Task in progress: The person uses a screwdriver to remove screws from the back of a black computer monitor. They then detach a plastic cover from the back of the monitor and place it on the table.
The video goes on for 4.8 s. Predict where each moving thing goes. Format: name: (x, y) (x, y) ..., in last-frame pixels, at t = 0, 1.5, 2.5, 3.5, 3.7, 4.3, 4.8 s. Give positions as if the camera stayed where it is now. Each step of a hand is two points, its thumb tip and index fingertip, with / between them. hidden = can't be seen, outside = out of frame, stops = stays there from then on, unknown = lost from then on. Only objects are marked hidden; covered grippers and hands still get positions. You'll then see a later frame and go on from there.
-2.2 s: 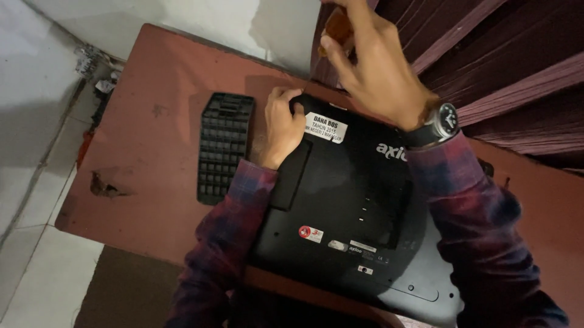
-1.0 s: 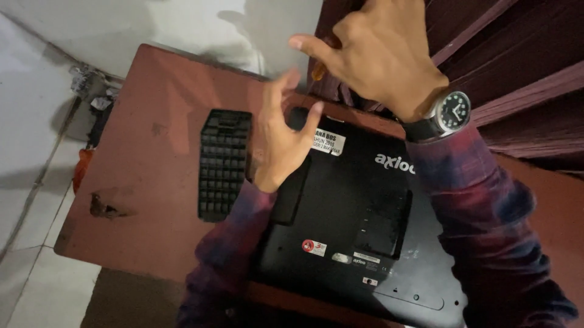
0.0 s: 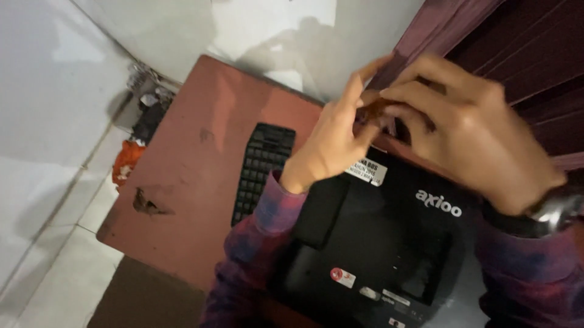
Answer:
orange-handled screwdriver: (374, 109) (388, 94) (381, 103) (385, 99) (385, 94) (528, 300) (513, 308)
left hand: (389, 121)/(385, 56) (383, 109)/(383, 58) (395, 107)/(382, 48) (389, 101)/(391, 87) (377, 100)/(382, 77) (414, 127)/(420, 99) (436, 155)/(444, 136)
right hand: (386, 106)/(384, 96) (381, 87)/(403, 80) (393, 85)/(397, 87) (389, 74)/(403, 78) (372, 80)/(396, 61) (560, 298)/(583, 301) (541, 310)/(570, 312)

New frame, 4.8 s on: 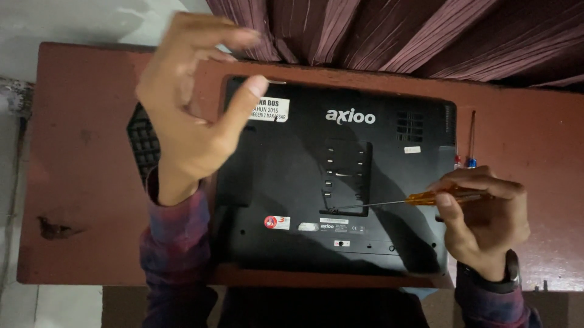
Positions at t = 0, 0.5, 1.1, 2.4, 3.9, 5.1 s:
orange-handled screwdriver: (422, 199) (454, 194) (477, 251) (328, 282) hidden outside
left hand: (264, 70)/(250, 43) (340, 286)/(312, 227) (340, 267)/(312, 212) (245, 286)/(251, 274) (195, 295)/(172, 273) (202, 317)/(160, 275)
right hand: (444, 191)/(467, 184) (491, 183)/(521, 178) (528, 250)/(551, 247) (357, 293)/(381, 255) (202, 317)/(143, 322) outside

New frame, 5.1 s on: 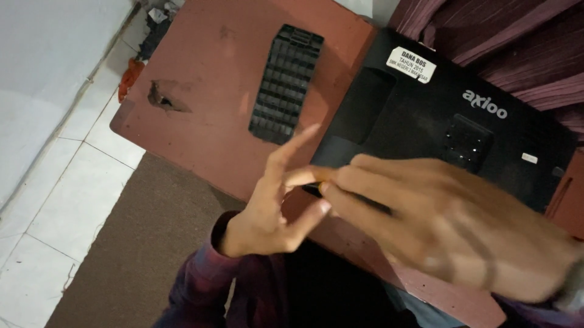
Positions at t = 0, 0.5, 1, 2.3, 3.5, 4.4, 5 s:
orange-handled screwdriver: (323, 187) (327, 176) hidden (345, 168) (339, 171) (479, 205) (569, 227)
left hand: (331, 206)/(317, 147) (343, 211)/(324, 145) (331, 203)/(327, 156) (338, 193)/(329, 149) (340, 182)/(327, 115) (330, 186)/(328, 115) (366, 208)/(376, 153)
right hand: (339, 228)/(325, 197) (308, 210)/(358, 198) (325, 208)/(339, 188) (375, 169)/(346, 154) (323, 188)/(336, 145) (341, 196)/(313, 159) outside

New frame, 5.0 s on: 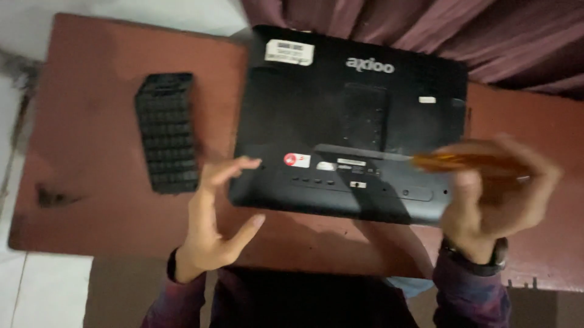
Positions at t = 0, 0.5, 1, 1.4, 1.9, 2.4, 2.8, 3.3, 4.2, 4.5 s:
orange-handled screwdriver: (431, 162) (455, 167) (457, 170) (470, 175) (473, 179) (477, 184) (472, 185) (554, 227) (579, 265) (582, 260)
left hand: (262, 214)/(244, 163) (323, 201)/(326, 181) (347, 173)/(348, 156) (357, 163)/(354, 141) (356, 150)/(359, 154) (361, 152)/(362, 155) (360, 151)/(360, 156) (420, 180)/(418, 187) (456, 232)/(467, 229) (450, 230)/(479, 225)
right hand: (456, 171)/(491, 147) (493, 170)/(513, 156) (498, 174)/(516, 159) (514, 182)/(534, 167) (518, 185)/(532, 175) (518, 192)/(534, 181) (515, 193)/(529, 182) outside (583, 273)/outside (570, 262)/outside

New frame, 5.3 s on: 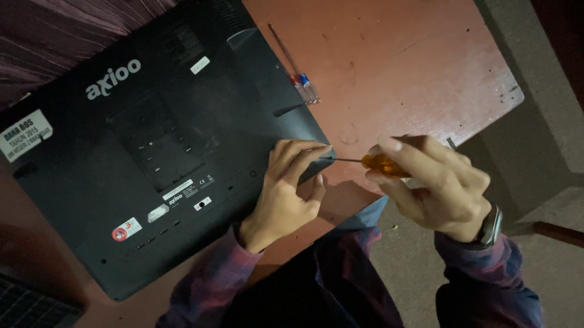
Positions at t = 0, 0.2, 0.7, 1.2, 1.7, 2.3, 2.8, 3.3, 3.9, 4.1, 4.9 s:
orange-handled screwdriver: (376, 163) (367, 159) (363, 161) (372, 166) (385, 162) (383, 164) (382, 166) (372, 167) (375, 161) (381, 164) (221, 166)
left hand: (320, 173)/(332, 151) (356, 187)/(352, 144) (381, 181)/(366, 99) (387, 176)/(380, 114) (389, 172)/(394, 112) (399, 202)/(401, 116) (400, 183)/(406, 118) (386, 181)/(396, 104) (390, 186)/(393, 98) (339, 176)/(335, 98) (136, 196)/(134, 189)
right hand: (372, 172)/(393, 140) (374, 178)/(382, 130) (363, 177)/(379, 153) (342, 191)/(422, 161) (369, 197)/(378, 133) (382, 196)/(384, 146) (367, 201)/(422, 161) (389, 202)/(390, 152) (406, 164)/(394, 160) (390, 189)/(401, 153) (248, 176)/(252, 138)

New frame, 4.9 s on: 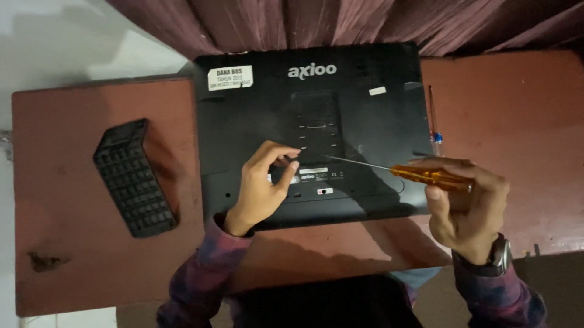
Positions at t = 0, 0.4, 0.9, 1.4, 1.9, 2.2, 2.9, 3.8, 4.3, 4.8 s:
orange-handled screwdriver: (407, 172) (418, 176) (432, 196) (445, 209) (446, 211) (438, 209) (498, 227) (438, 229) (422, 215) (424, 222)
left hand: (296, 162)/(298, 156) (306, 168)/(303, 144) (314, 168)/(316, 164) (303, 170)/(308, 151) (305, 174)/(314, 165) (309, 174)/(316, 170) (369, 211)/(375, 206) (348, 212)/(354, 199) (396, 238)/(396, 196) (431, 248)/(456, 181)
right hand: (435, 189)/(449, 164) (458, 191)/(482, 175) (486, 218)/(520, 196) (508, 248)/(538, 216) (535, 234)/(518, 208) (500, 221)/(512, 214) (567, 237)/outside (447, 251)/(443, 225) (423, 230)/(434, 202) (426, 258)/(444, 212)

